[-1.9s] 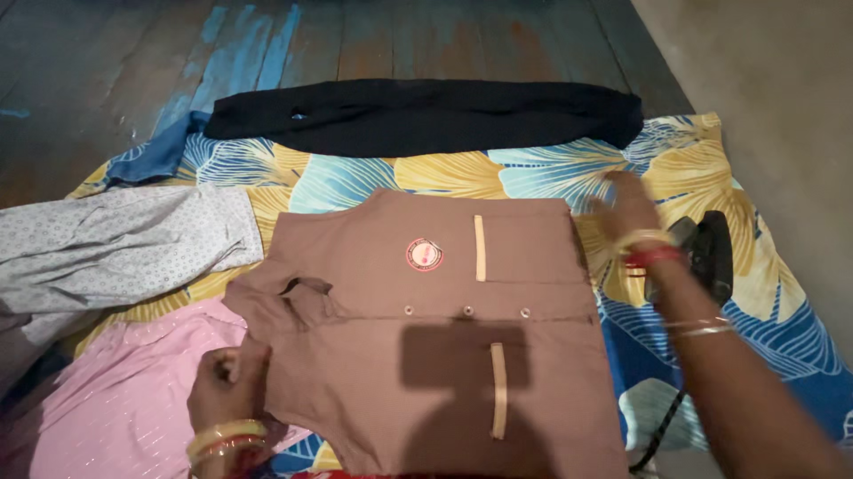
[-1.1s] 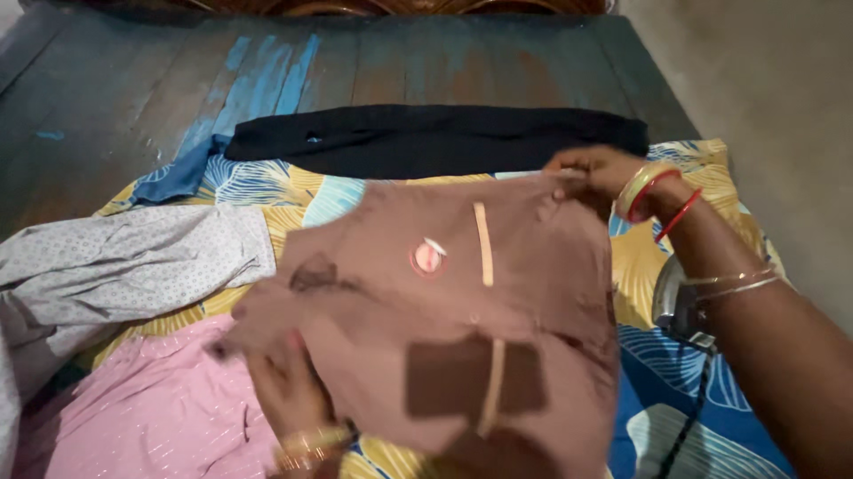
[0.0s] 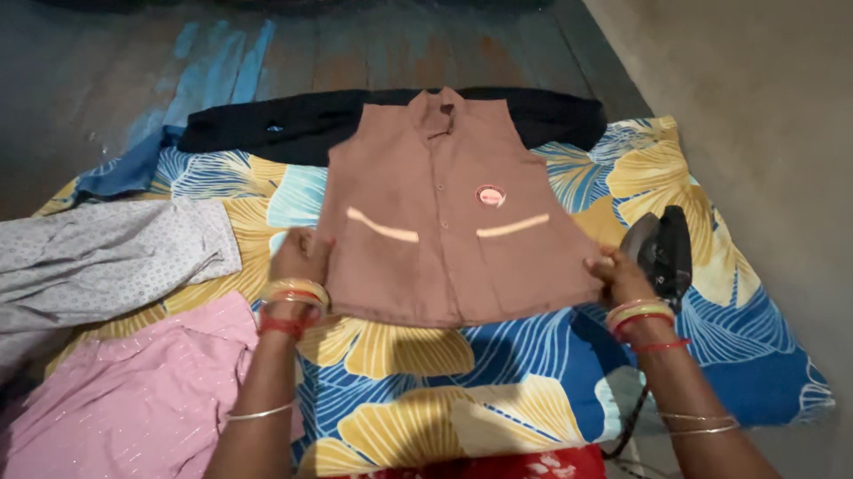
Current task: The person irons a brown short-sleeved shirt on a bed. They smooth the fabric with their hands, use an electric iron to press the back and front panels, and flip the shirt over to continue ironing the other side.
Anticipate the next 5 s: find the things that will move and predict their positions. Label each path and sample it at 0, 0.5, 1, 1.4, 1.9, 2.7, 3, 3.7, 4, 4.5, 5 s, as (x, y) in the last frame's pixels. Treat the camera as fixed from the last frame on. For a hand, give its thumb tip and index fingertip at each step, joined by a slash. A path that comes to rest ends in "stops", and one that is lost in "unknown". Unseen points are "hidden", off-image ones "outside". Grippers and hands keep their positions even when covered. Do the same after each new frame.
brown sleeveless shirt: (444, 213) (451, 246) (453, 252) (453, 248) (457, 250) (430, 242) (411, 189) (463, 171) (578, 48) (471, 92) outside
left hand: (331, 241)/(312, 241) (384, 357)/(371, 328) (464, 382)/(460, 356) (457, 360)/(462, 341) (473, 381)/(477, 344) (504, 206)/(491, 193) (479, 55)/(472, 55) outside outside outside outside
right hand: (591, 264)/(591, 253) (589, 336)/(609, 311) (484, 389)/(481, 348) (497, 349)/(497, 336) (511, 345)/(519, 323) (549, 249)/(564, 220) (397, 291)/(470, 227) (528, 188)/(525, 181) (623, 43)/outside (643, 19)/outside (636, 63)/(629, 33)

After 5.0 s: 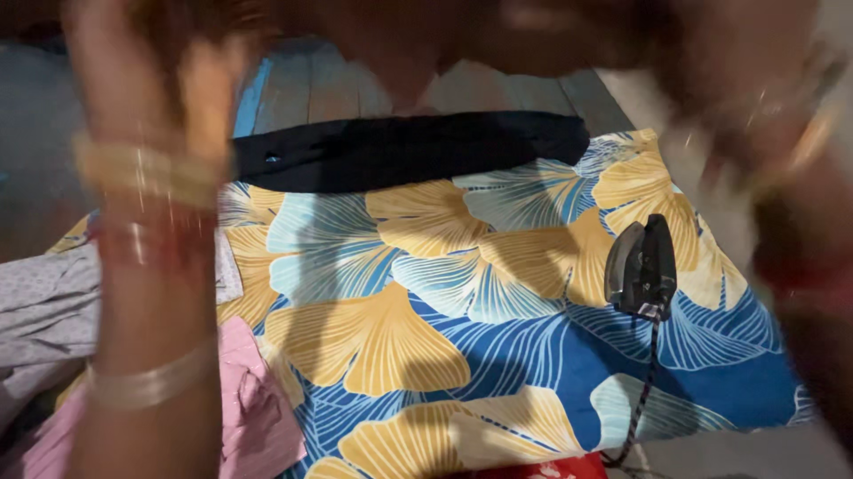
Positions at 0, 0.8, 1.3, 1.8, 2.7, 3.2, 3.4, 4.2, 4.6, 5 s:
brown sleeveless shirt: (440, 27) (424, 265) (426, 286) stops
black and silver electric iron: (641, 267) (641, 267) (641, 267) (641, 267) (641, 267) (626, 277) (590, 304) (509, 280) (507, 266) (541, 301)
left hand: (128, 64)/(155, 53) (350, 356)/(341, 343) (343, 413)/(330, 398) (321, 419)/(284, 397) (506, 412)/(492, 357) (513, 416)/(509, 367) (509, 413)/(495, 364) (499, 404)/(476, 356) (540, 424)/(537, 371) (555, 469)/(556, 410)
right hand: (577, 103)/(569, 79) (527, 378)/(502, 341) (518, 415)/(511, 371) (521, 388)/(512, 348) (665, 240)/(682, 237) (637, 249)/(653, 251) (607, 282)/(617, 274) (510, 257)/(529, 249) (508, 242)/(526, 226) (546, 277)/(566, 271)

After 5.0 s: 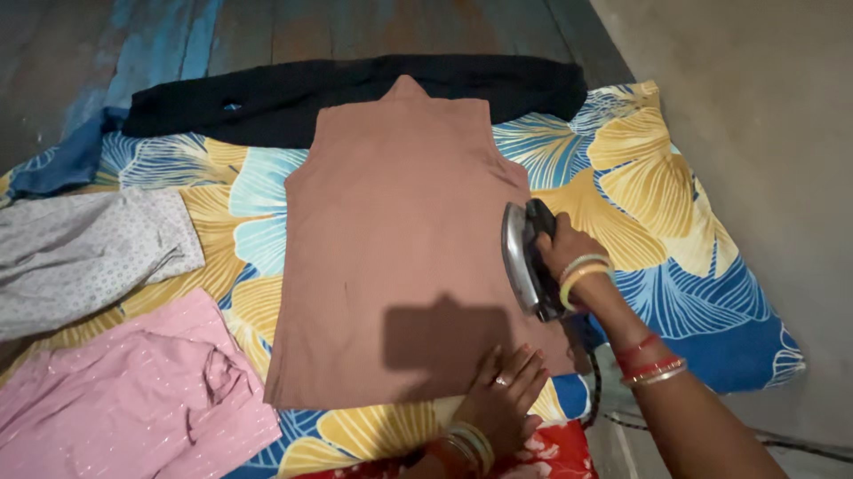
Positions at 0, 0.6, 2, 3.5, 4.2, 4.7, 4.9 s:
black and silver electric iron: (532, 259) (513, 203) (465, 233) (403, 221) (389, 303) (357, 278) (334, 252)
left hand: (538, 427)/(542, 371) (539, 419)/(542, 364) (449, 332)/(435, 289) (384, 296)/(361, 269) (323, 314)/(302, 282) (286, 315)/(267, 311) (276, 312)/(268, 315)
right hand: (539, 235)/(560, 229) (519, 176)/(540, 166) (467, 207)/(486, 199) (400, 196)/(421, 191) (387, 279)/(407, 267) (351, 255)/(370, 240) (328, 228)/(346, 218)

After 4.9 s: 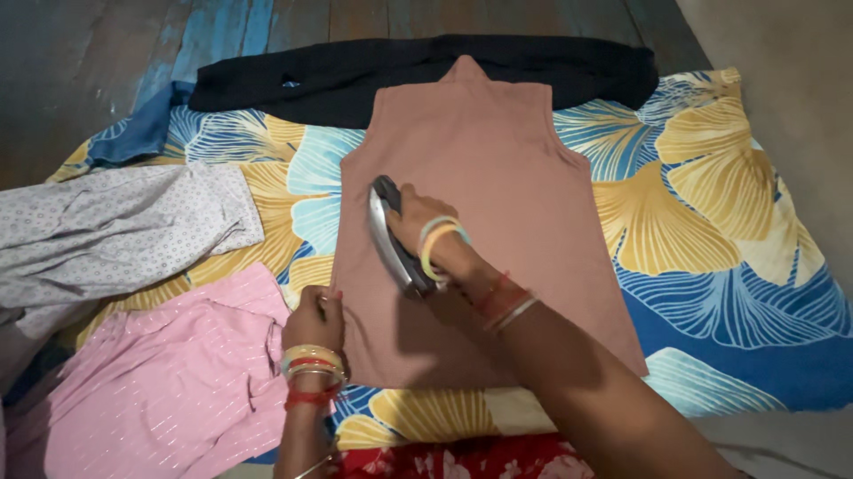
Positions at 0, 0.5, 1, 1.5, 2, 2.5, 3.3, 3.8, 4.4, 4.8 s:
black and silver electric iron: (397, 237) (374, 262) (362, 322) (363, 375) (450, 355) (470, 264) (404, 209) (393, 189) (403, 170) (413, 165)
left hand: (335, 291)/(326, 293) (303, 284)/(309, 276) (261, 279)/(270, 260) (265, 245)/(286, 242) (381, 278)/(381, 256) (402, 295)/(386, 256) (353, 228)/(339, 204) (360, 231)/(342, 206) (364, 232)/(344, 207) (394, 193)/(382, 164)
right hand: (391, 211)/(407, 201) (367, 240)/(382, 224) (354, 306)/(363, 280) (363, 371)/(368, 335) (454, 338)/(473, 333) (470, 242)/(490, 232) (397, 187)/(408, 172) (385, 167)/(398, 154) (396, 140)/(411, 133) (407, 135)/(421, 128)

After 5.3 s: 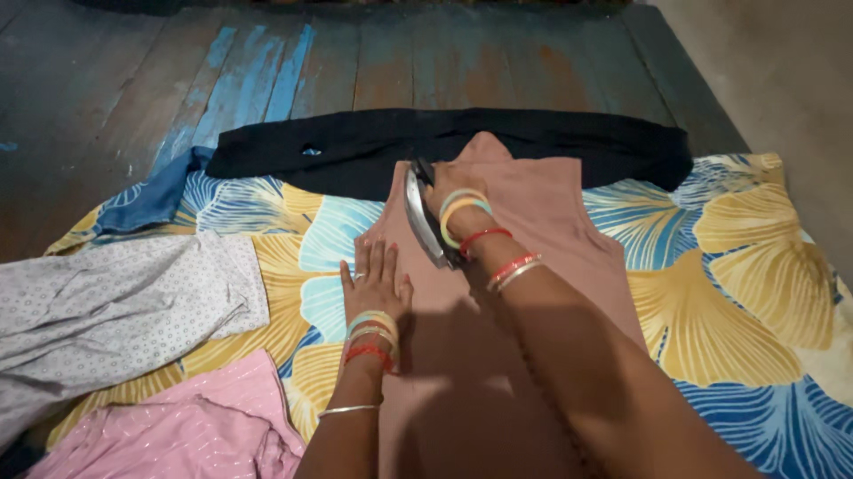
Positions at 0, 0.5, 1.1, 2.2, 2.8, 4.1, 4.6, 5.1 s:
black and silver electric iron: (431, 214) (471, 234) (522, 214) (552, 197) (562, 237) (567, 310) (574, 300) (575, 251)
left hand: (405, 281)/(392, 244) (403, 279)/(389, 244) (470, 258)/(452, 225) (409, 259)/(394, 228) (408, 274)/(386, 240) (374, 338)/(349, 309) (483, 366)/(454, 319) (484, 368)/(456, 320)
right hand: (429, 186)/(438, 172) (474, 206)/(490, 198) (525, 187)/(542, 172) (561, 167)/(584, 162) (568, 204)/(591, 197) (577, 282)/(598, 269) (585, 272)/(608, 254) (585, 220)/(607, 214)

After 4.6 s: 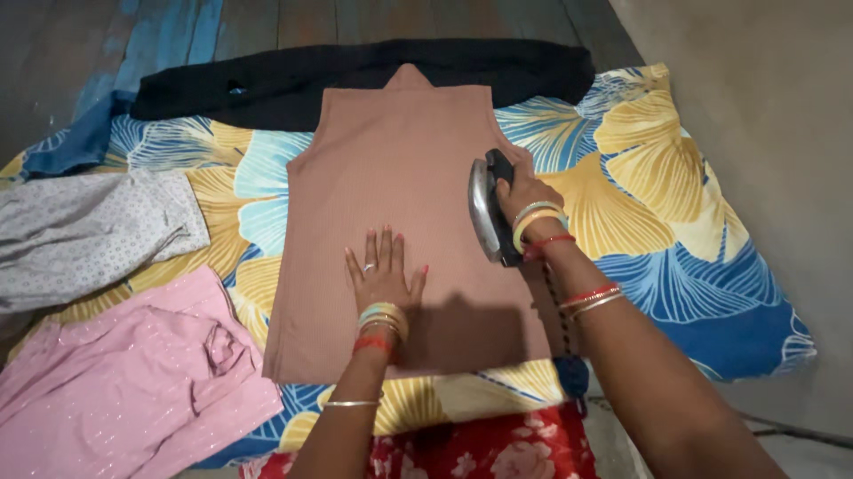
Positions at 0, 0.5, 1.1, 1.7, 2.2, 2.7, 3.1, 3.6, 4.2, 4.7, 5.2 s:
black and silver electric iron: (494, 208) (497, 171) (481, 144) (490, 157) (493, 207) (445, 235) (415, 245) (394, 209) (388, 191) (384, 184) (394, 199)
left hand: (422, 269)/(396, 234) (422, 270)/(397, 234) (452, 287)/(434, 252) (453, 285)/(438, 250) (452, 280)/(436, 245) (369, 258)/(350, 229) (314, 263)/(291, 236) (316, 257)/(292, 228) (312, 252)/(289, 224) stops
right hand: (500, 180)/(520, 167) (502, 141)/(522, 137) (486, 111)/(505, 107) (495, 127)/(512, 120) (497, 180)/(517, 161) (444, 215)/(461, 198) (415, 227)/(423, 207) (391, 188)/(401, 172) (381, 170)/(395, 158) (379, 161)/(395, 149) (399, 178)/(406, 156)

